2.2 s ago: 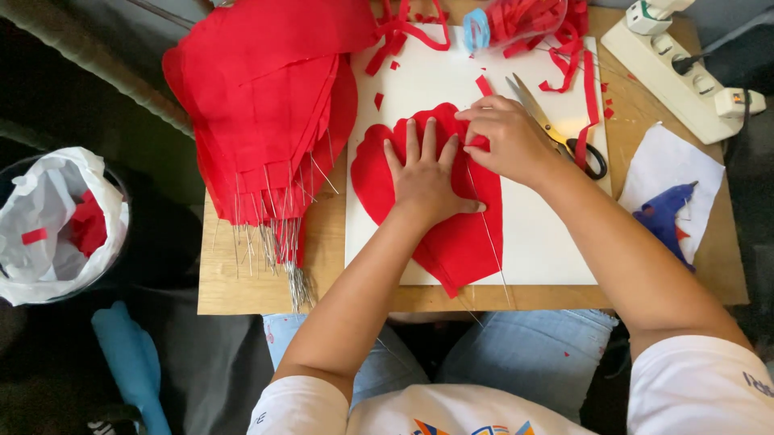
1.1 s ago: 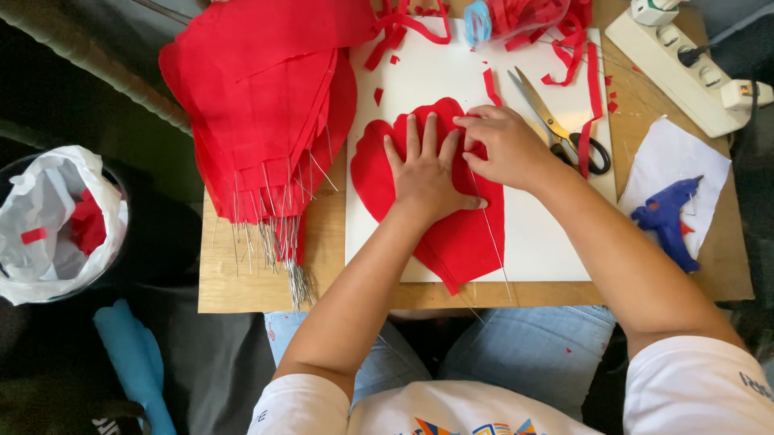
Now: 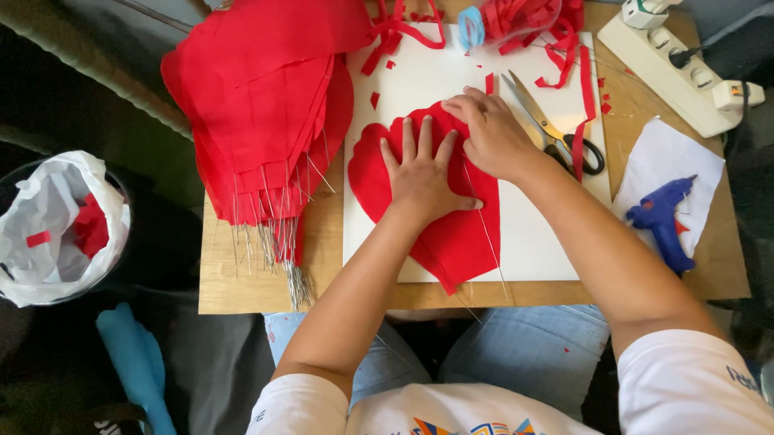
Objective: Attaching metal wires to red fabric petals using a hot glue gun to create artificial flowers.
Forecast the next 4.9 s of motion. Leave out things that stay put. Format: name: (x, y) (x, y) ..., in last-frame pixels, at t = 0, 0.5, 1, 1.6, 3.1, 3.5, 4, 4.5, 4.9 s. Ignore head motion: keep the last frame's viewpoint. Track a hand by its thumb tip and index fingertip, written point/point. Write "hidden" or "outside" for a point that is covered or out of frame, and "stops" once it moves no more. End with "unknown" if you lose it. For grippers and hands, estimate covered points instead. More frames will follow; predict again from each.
red fabric petal with wire: (433, 203) (433, 203) (436, 202) (447, 231) (443, 221) stops
short red fabric strip: (490, 86) (502, 95) (527, 134) (522, 194) (522, 194) (522, 194) (519, 198) (500, 197) (510, 187)
left hand: (475, 208)/(453, 134) (472, 209)/(446, 133) (475, 214)/(447, 137) (491, 203)/(456, 138) (434, 164)/(450, 145) (436, 168)/(450, 143) (447, 165)/(454, 146) (456, 180)/(458, 134) (460, 187)/(457, 135)
right hand: (473, 140)/(450, 105) (474, 148)/(450, 112) (478, 160)/(465, 117) (525, 248)/(534, 214) (537, 242)/(535, 223) (534, 241)/(528, 228) (536, 228)/(530, 216) (514, 212)/(510, 199) (531, 192)/(527, 186)

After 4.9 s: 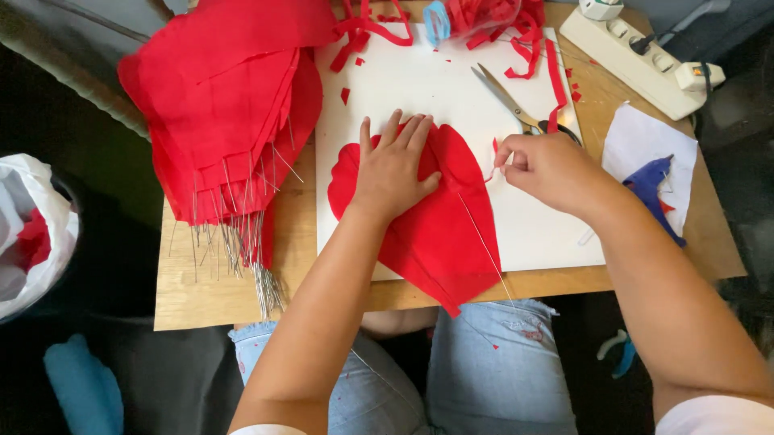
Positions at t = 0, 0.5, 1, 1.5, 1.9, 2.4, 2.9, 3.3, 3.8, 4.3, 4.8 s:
short red fabric strip: (489, 176) (489, 179) (490, 176) (490, 176) (490, 176) (463, 189) (489, 150) (493, 182) (493, 182) (501, 241) (513, 245)
left hand: (436, 177)/(429, 124) (434, 178)/(422, 125) (435, 175)/(424, 129) (438, 177)/(427, 133) (433, 172)/(437, 142) (431, 180)/(430, 130) (433, 176)/(430, 132) (439, 169)/(429, 130) (443, 171)/(432, 129) stops
right hand: (510, 175)/(504, 170) (468, 136)/(465, 130) (445, 91)/(444, 96) (557, 236)/(575, 253) (521, 219)/(521, 210) (472, 181)/(470, 175) (451, 188)/(454, 187) (517, 266)/(520, 273) outside (475, 279)/(479, 270) outside

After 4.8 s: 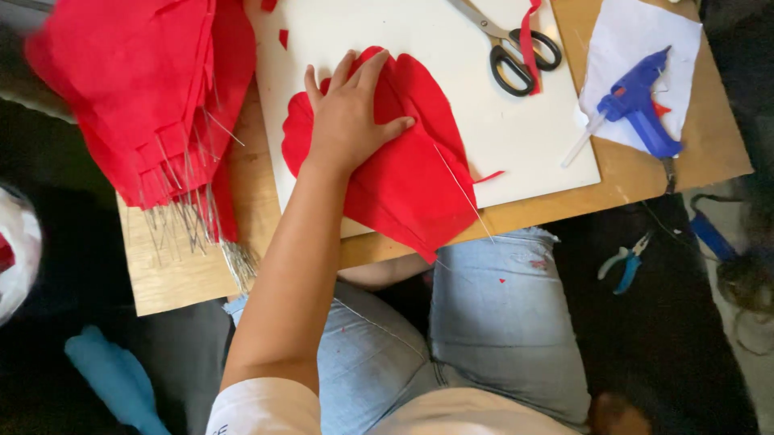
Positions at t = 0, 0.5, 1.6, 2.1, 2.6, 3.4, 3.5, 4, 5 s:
short red fabric strip: (467, 179) (467, 179) (467, 179) (463, 161) stops
long red fabric strip: (532, 12) (532, 12) (532, 12) (532, 12) (532, 12) (532, 12) (532, 12) outside (566, 49)
left hand: (408, 121)/(384, 55) (407, 124)/(387, 68) (405, 122)/(387, 70) (408, 120)/(390, 67) (411, 120)/(389, 67) (407, 119)/(387, 67) (405, 121)/(386, 68) (404, 120)/(382, 66) (409, 119)/(389, 67)
right hand: (606, 368)/(601, 371) (574, 286)/(559, 283) (539, 315)/(564, 327) (486, 159)/(468, 144) (568, 259)/(567, 267) (538, 224)/(529, 221) (485, 132)/(476, 125) (457, 33)/(451, 33) (569, 326)/(564, 329)

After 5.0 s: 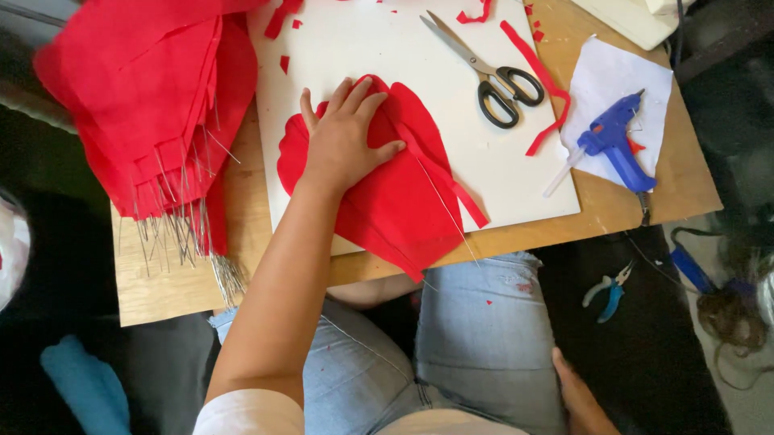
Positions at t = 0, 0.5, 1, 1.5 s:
short red fabric strip: (452, 185) (444, 183) (429, 194) (429, 194)
right hand: (554, 352)/(549, 356) (461, 204)/(472, 183) (499, 189)/(496, 197) (575, 301)/(582, 313)

